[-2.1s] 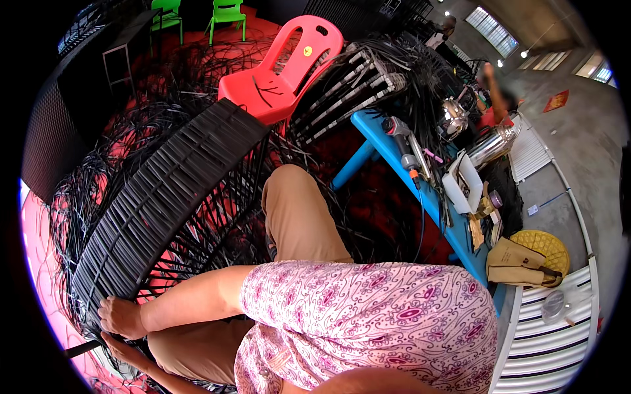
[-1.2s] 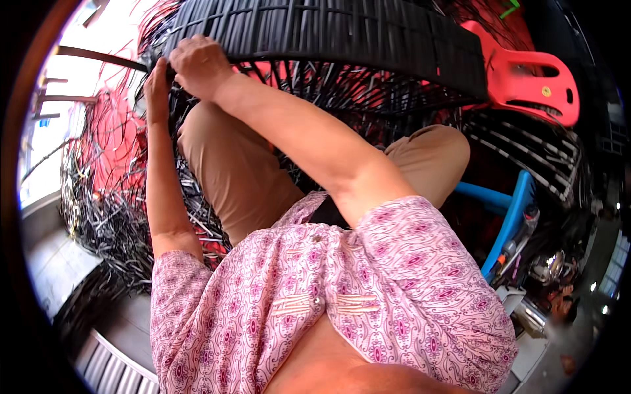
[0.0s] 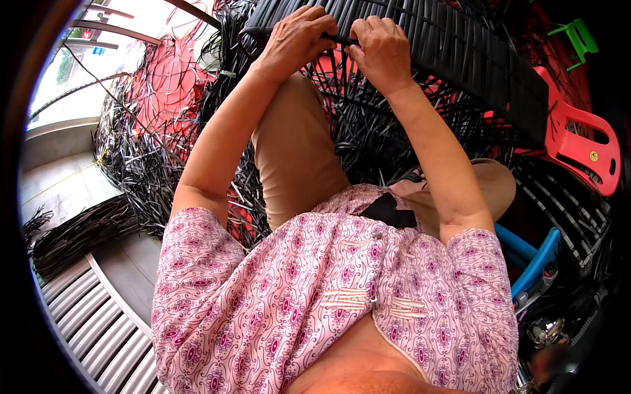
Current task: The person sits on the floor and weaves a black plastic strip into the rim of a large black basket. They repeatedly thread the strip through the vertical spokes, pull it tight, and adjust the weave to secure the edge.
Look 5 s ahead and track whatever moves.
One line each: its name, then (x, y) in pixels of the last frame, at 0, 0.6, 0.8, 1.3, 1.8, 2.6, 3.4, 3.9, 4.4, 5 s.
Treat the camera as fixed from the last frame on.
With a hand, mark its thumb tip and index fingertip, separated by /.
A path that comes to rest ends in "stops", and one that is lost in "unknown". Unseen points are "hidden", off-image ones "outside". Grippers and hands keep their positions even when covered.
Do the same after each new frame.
large black woven basket: (419, 44) (422, 42) (427, 35) (427, 42) (433, 53) (450, 55) (451, 52) (450, 48) (438, 41) (435, 40)
left hand: (338, 44)/(331, 30) (382, 60)/(381, 39) (390, 58)/(392, 44) (392, 62)/(401, 55) (415, 75)/(416, 54) (438, 81)/(446, 73) (439, 80)/(454, 70) (440, 79)/(455, 74) (445, 82)/(455, 78) (438, 80)/(445, 70)
right hand: (351, 44)/(359, 37) (403, 66)/(411, 54) (403, 62)/(413, 51) (403, 61)/(412, 59) (448, 87)/(456, 76) (452, 83)/(460, 83) (460, 91)/(469, 82) (455, 87)/(465, 83) (456, 84)/(461, 76) (449, 81)/(456, 72)

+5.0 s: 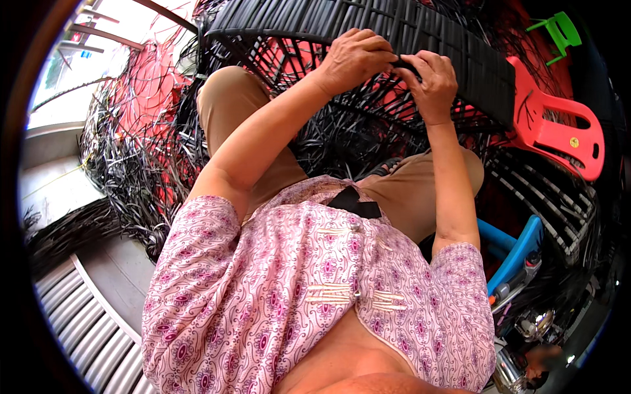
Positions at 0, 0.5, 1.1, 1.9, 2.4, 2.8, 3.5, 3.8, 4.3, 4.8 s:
large black woven basket: (385, 30) (369, 24) (389, 33) (391, 34) (396, 39) (414, 43) (408, 46) (407, 44) (399, 43) (406, 41)

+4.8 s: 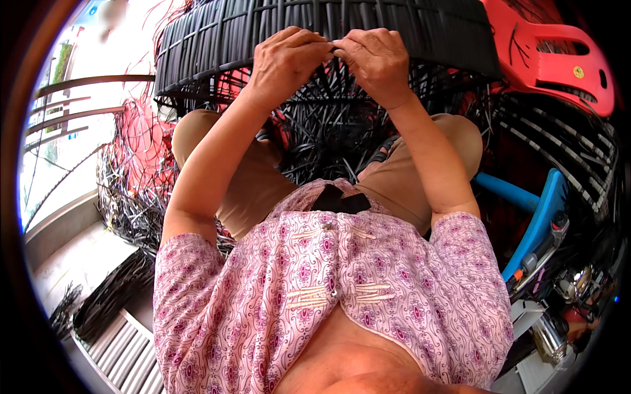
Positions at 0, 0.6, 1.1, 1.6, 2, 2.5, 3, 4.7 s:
large black woven basket: (327, 25) (332, 23) (348, 23) (373, 13) (368, 35) (341, 58) (341, 58) (319, 60)
left hand: (323, 57)/(327, 49) (327, 54)/(327, 45) (376, 59)/(382, 46) (363, 58)/(367, 43) (324, 69)/(321, 55) (350, 91)/(346, 67) (348, 91)/(341, 72) (347, 97)/(349, 87)
right hand: (337, 53)/(340, 43) (440, 67)/(445, 54) (501, 65)/(502, 60) (481, 54)/(475, 61) (468, 71)/(461, 81) (484, 104)/(476, 105) (495, 110)/(497, 116) (367, 96)/(366, 81)

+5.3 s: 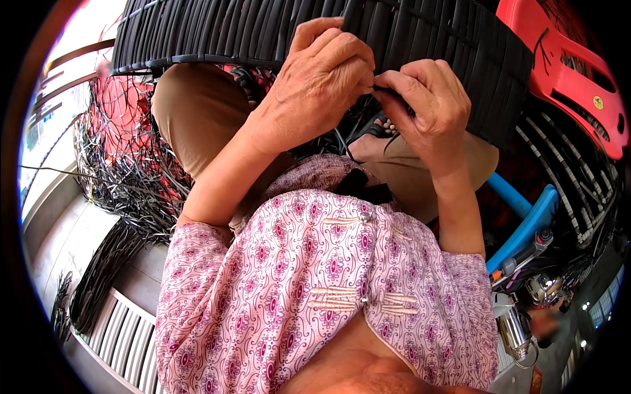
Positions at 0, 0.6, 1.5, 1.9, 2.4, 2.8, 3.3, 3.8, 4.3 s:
large black woven basket: (340, 34) (335, 44) (324, 36) (320, 31) (323, 36) (327, 35) (325, 32) (346, 39) (367, 36)
left hand: (363, 89)/(365, 82) (370, 81)/(361, 69) (362, 79)/(370, 69) (372, 80)/(373, 67) (371, 90)/(379, 59) (363, 89)/(376, 69) (330, 77)/(328, 49) (342, 83)/(356, 69) (345, 77)/(361, 63)
right hand: (385, 91)/(385, 82) (373, 87)/(390, 73) (385, 80)/(384, 59) (388, 74)/(386, 53) (388, 88)/(391, 71) (386, 89)/(386, 78) (377, 88)/(382, 77) (375, 88)/(376, 80) (375, 87)/(375, 84)

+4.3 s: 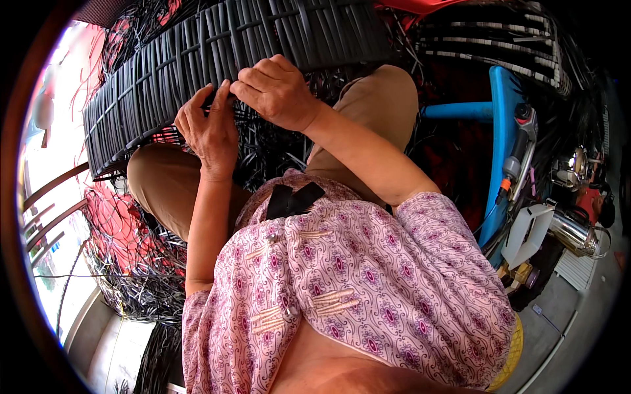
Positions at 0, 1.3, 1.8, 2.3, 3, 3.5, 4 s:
large black woven basket: (217, 64) (218, 76) (221, 68) (222, 65) (212, 74) (182, 85) (179, 88)
left hand: (226, 99)/(227, 83) (241, 95)/(238, 87) (244, 95)/(240, 88) (365, 67)/(355, 55) (367, 67)/(362, 60) (240, 94)/(232, 83) (246, 91)/(239, 86)
right hand: (244, 91)/(239, 88) (394, 53)/(392, 53) (395, 60)/(391, 56) (388, 57)/(388, 57) (397, 51)/(400, 47) (258, 84)/(254, 74) (254, 82)/(255, 80)

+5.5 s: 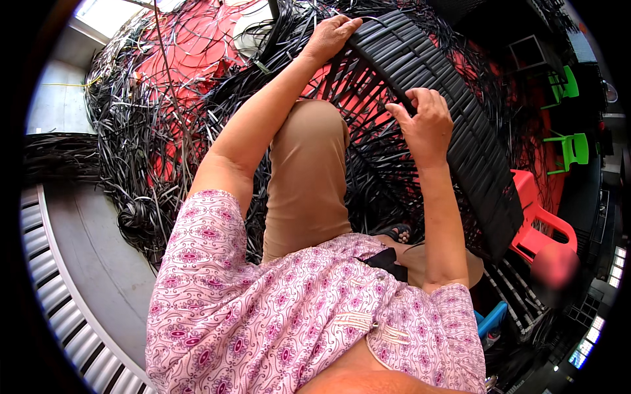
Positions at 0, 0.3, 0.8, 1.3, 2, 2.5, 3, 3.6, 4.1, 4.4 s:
large black woven basket: (439, 118) (438, 116) (441, 128) (454, 146) (450, 130) (450, 122) (441, 109) (445, 116) (443, 125) (454, 167)
black plastic strip: hidden hidden hidden hidden hidden hidden hidden (390, 311) (383, 305) (464, 323)
left hand: (360, 21)/(352, 27) (357, 17)/(360, 30) (324, 24)/(321, 22) (442, 81)/(434, 71) (463, 120)/(467, 104) (458, 99)/(461, 84) (448, 79)/(463, 83) (453, 93)/(456, 84) (454, 100)/(455, 89) (487, 151)/(484, 142)
right hand: (394, 104)/(411, 97) (385, 89)/(398, 85) (383, 86)/(391, 82) (452, 155)/(468, 146) (505, 217)/(516, 215) (405, 304)/(407, 303) (383, 310)/(386, 307) (384, 310)/(384, 310) (386, 311)/(382, 312) (456, 324)/(454, 316)

